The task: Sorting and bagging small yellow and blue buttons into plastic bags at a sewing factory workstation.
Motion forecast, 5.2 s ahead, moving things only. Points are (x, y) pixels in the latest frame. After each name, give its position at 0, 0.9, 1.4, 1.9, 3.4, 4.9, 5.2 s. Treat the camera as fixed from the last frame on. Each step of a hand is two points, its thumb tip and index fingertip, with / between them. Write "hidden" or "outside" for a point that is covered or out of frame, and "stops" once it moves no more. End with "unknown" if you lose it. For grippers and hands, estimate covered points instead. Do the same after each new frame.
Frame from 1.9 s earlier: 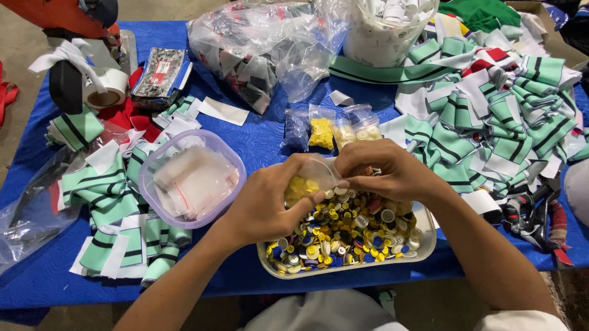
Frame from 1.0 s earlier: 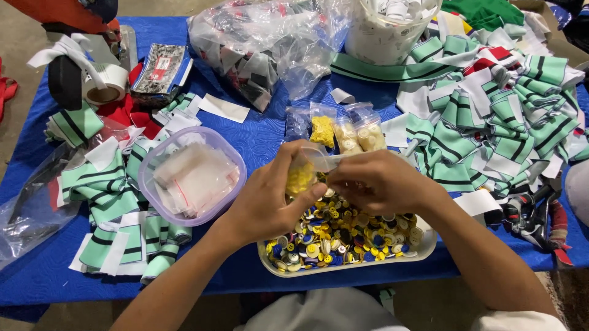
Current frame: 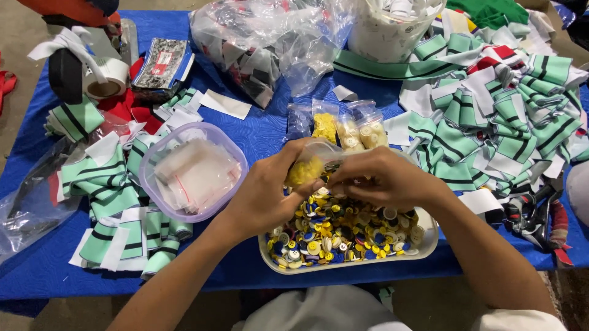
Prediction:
small clear zip bag of yellow buttons: (309, 166) (311, 171) (310, 172) (315, 187) (317, 171) (320, 192) (322, 193)
left hand: (318, 186)/(320, 145) (329, 191)/(322, 148) (319, 187)/(325, 157) (327, 201)/(326, 175) (326, 199)/(327, 155) (329, 205)/(333, 174) (329, 206)/(335, 178)
right hand: (337, 191)/(327, 192) (335, 209)/(325, 204) (337, 200)/(327, 196) (345, 178)/(334, 180) (338, 220)/(317, 201) (346, 186)/(339, 185) (343, 187)/(336, 184)

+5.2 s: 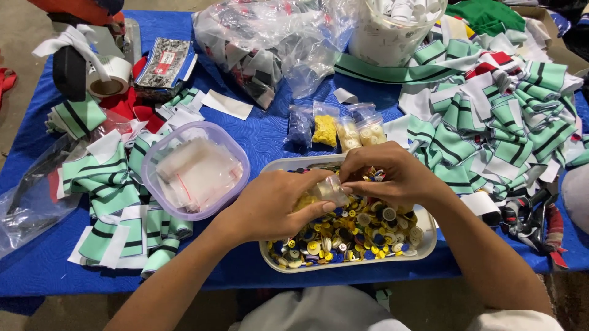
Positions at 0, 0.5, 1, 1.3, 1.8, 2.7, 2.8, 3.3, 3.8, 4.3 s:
small clear zip bag of yellow buttons: (323, 192) (316, 172) (316, 168) (317, 175) (318, 176) (318, 175) (317, 175) (317, 176) (316, 175) (318, 185)
left hand: (330, 205)/(336, 177) (322, 196)/(333, 143) (318, 187)/(329, 147) (321, 193)/(332, 150) (322, 195)/(329, 165) (321, 195)/(327, 166) (321, 195)/(328, 165) (321, 196)/(326, 165) (319, 195)/(328, 160) (328, 200)/(325, 182)
right hand: (344, 186)/(337, 183) (340, 187)/(334, 184) (337, 232)/(321, 197) (339, 236)/(318, 206) (346, 191)/(324, 181) (346, 182)/(326, 173) (345, 180)/(327, 173) (343, 179)/(334, 176) (341, 177)/(331, 177) (344, 174)/(335, 170)

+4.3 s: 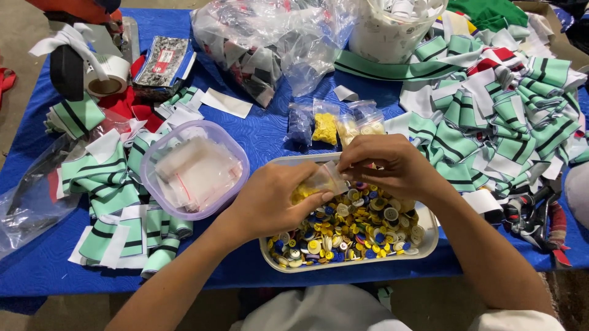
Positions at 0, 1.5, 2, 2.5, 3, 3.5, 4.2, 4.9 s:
small clear zip bag of yellow buttons: (318, 184) (317, 173) (315, 169) (314, 174) stops
left hand: (328, 198)/(325, 180) (323, 196)/(329, 161) stops
right hand: (345, 172)/(336, 168) (350, 176)/(334, 179) (344, 203)/(318, 182) (339, 218)/(320, 201) (342, 192)/(325, 185) (339, 184)/(332, 183) (344, 160)/(330, 172) (349, 168)/(329, 168)

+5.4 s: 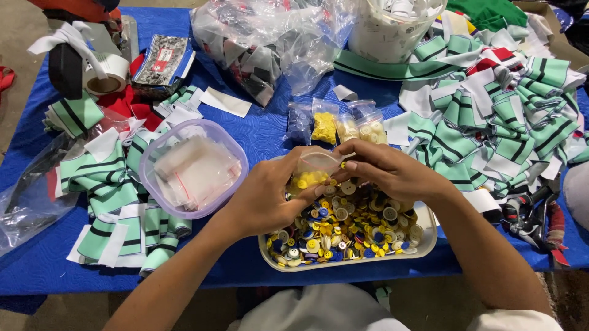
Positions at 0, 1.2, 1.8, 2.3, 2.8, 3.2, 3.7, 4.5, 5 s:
small clear zip bag of yellow buttons: (313, 172) (318, 185) (319, 186) (321, 185) (318, 185) (319, 185) (318, 185) (319, 183) (315, 181)
left hand: (321, 190)/(326, 156) (328, 199)/(331, 171) (329, 199)/(331, 173) (331, 199)/(328, 178) (328, 197)/(332, 173) (327, 197)/(332, 173) (328, 196)/(333, 172) (328, 195)/(332, 173) (326, 190)/(325, 176)
right hand: (350, 162)/(330, 163) (349, 173)/(337, 167) (343, 170)/(328, 168) (362, 241)/(338, 191) (336, 201)/(324, 193) (341, 174)/(324, 178) (341, 167)/(314, 166) (338, 187)/(314, 183) (339, 179)/(331, 182)

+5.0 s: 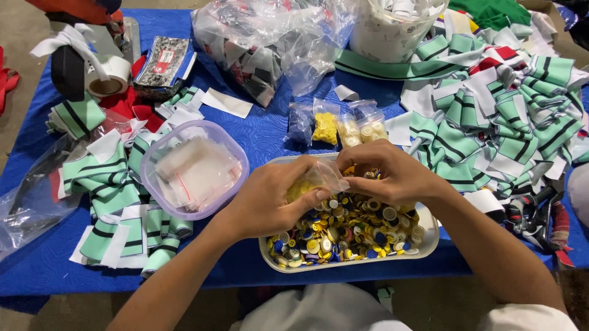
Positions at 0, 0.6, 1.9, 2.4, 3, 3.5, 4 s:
left hand: (326, 190)/(324, 177) (327, 192)/(336, 168) (326, 203)/(327, 165) (321, 190)/(326, 168) (327, 196)/(321, 170) (325, 191)/(326, 167) (327, 195)/(322, 171)
right hand: (339, 180)/(331, 183) (347, 166)/(340, 157) (340, 171)/(333, 172) (331, 190)/(322, 187) (337, 184)/(322, 182) (354, 167)/(321, 170) (340, 191)/(333, 186)

